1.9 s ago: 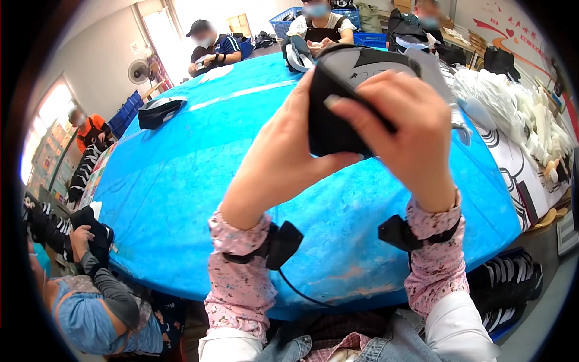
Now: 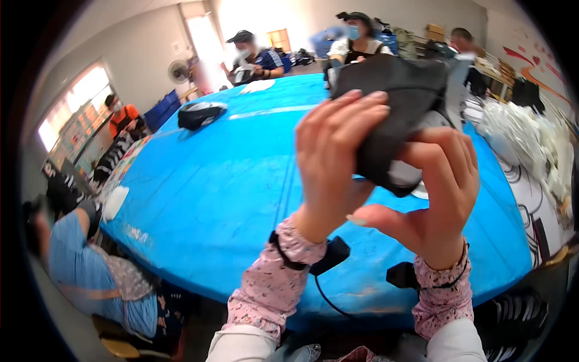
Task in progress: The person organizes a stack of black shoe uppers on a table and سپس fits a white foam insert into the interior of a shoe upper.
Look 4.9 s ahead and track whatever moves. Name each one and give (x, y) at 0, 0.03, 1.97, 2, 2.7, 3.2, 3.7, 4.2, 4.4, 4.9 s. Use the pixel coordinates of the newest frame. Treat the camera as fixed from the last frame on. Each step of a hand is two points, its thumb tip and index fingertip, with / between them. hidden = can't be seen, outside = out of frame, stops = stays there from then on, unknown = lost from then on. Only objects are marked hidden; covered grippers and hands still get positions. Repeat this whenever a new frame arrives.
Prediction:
black shoe upper with grey lining: (403, 113) (401, 117) (379, 212) (379, 214) (372, 215) (368, 203) (349, 218) (353, 231) (370, 228) (366, 224)
left hand: (386, 143)/(376, 109) (388, 145)/(379, 110) (302, 108)/(339, 170) (302, 108)/(339, 171) (320, 102)/(336, 165) (312, 118)/(323, 169) (306, 118)/(312, 175) (291, 129)/(313, 184) (329, 121)/(335, 170) (327, 117)/(343, 181)
right hand: (358, 201)/(406, 155) (358, 193)/(404, 158) (444, 112)/(425, 154) (442, 112)/(422, 153) (450, 130)/(421, 166) (435, 126)/(402, 156) (328, 178)/(361, 193) (341, 191)/(372, 197) (373, 151)/(380, 177) (404, 134)/(396, 184)

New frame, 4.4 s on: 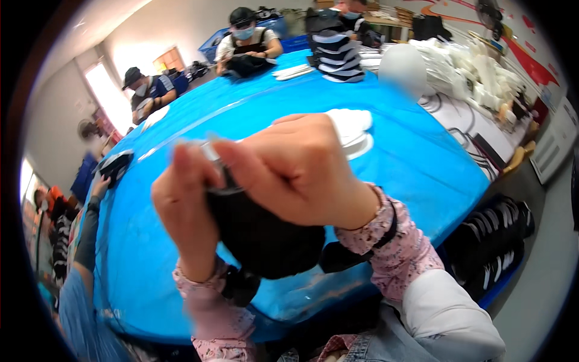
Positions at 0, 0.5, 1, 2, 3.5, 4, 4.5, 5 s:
black shoe upper with grey lining: (264, 235) (258, 232) (261, 235) (260, 249) (261, 220) (259, 227) (261, 236) (269, 242)
left hand: (176, 145)/(212, 186) (172, 141)/(222, 195) (182, 124)/(247, 174) (178, 143)/(215, 200) (186, 135)/(218, 178) (185, 131)/(223, 180) (199, 128)/(236, 185) (196, 131)/(240, 181)
right hand: (222, 157)/(255, 175) (255, 121)/(280, 174) (273, 113)/(289, 173) (278, 108)/(297, 185) (240, 145)/(262, 164) (236, 145)/(250, 166) (254, 140)/(267, 181) (275, 150)/(223, 130)

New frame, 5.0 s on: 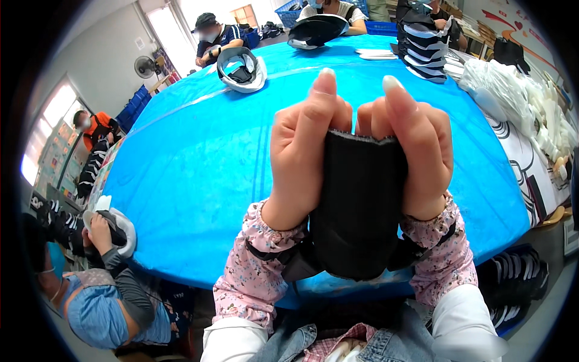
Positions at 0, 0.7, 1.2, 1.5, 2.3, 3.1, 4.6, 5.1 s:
black shoe upper with grey lining: (360, 206) (351, 203) (354, 190) (357, 205) (356, 194) (370, 212) stops
left hand: (307, 73)/(338, 138) (369, 107)/(355, 141) (307, 67)/(331, 142) (302, 72)/(325, 153) (318, 75)/(335, 29) (376, 109)/(422, 117) (380, 112)/(421, 120) (381, 109)/(424, 119)
right hand: (403, 117)/(352, 79) (374, 83)/(353, 127) (385, 92)/(389, 145) (397, 95)/(365, 148) (381, 82)/(333, 60) (378, 112)/(315, 116) (381, 110)/(319, 115) (396, 116)/(324, 110)

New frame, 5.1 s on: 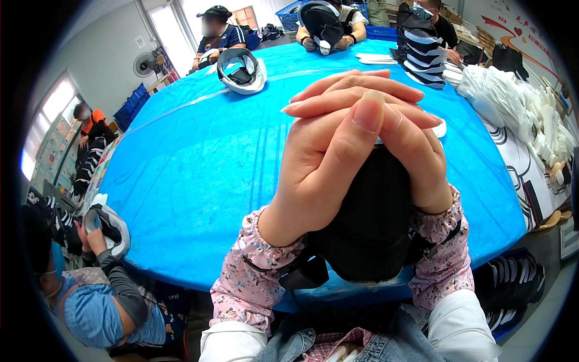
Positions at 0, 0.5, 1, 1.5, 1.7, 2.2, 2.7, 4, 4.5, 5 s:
black shoe upper with grey lining: (366, 215) (363, 215) (362, 216) (361, 216) (360, 216) (361, 215) (361, 214) (354, 200) (351, 202) (349, 207)
right hand: (397, 118)/(324, 112) (390, 113)/(326, 117) (384, 113)/(323, 117) (383, 111)/(322, 117) (381, 110)/(322, 117) (389, 115)/(314, 114) (382, 112)/(319, 116) (373, 81)/(343, 75) (380, 84)/(365, 44) (388, 92)/(386, 37)

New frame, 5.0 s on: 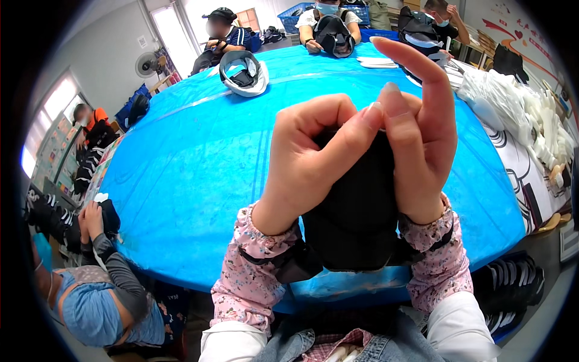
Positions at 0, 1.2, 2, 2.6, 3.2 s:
black shoe upper with grey lining: (355, 206) (397, 183) (375, 200) (332, 199) (479, 165)
left hand: (372, 112)/(360, 146) (388, 126)/(381, 125) (327, 91)/(336, 159) (289, 75)/(301, 111) (284, 105)/(288, 138)
right hand: (394, 96)/(392, 42) (423, 72)/(438, 25) (409, 80)/(436, 29) (315, 183)/(328, 171) (516, 193)/(510, 191)

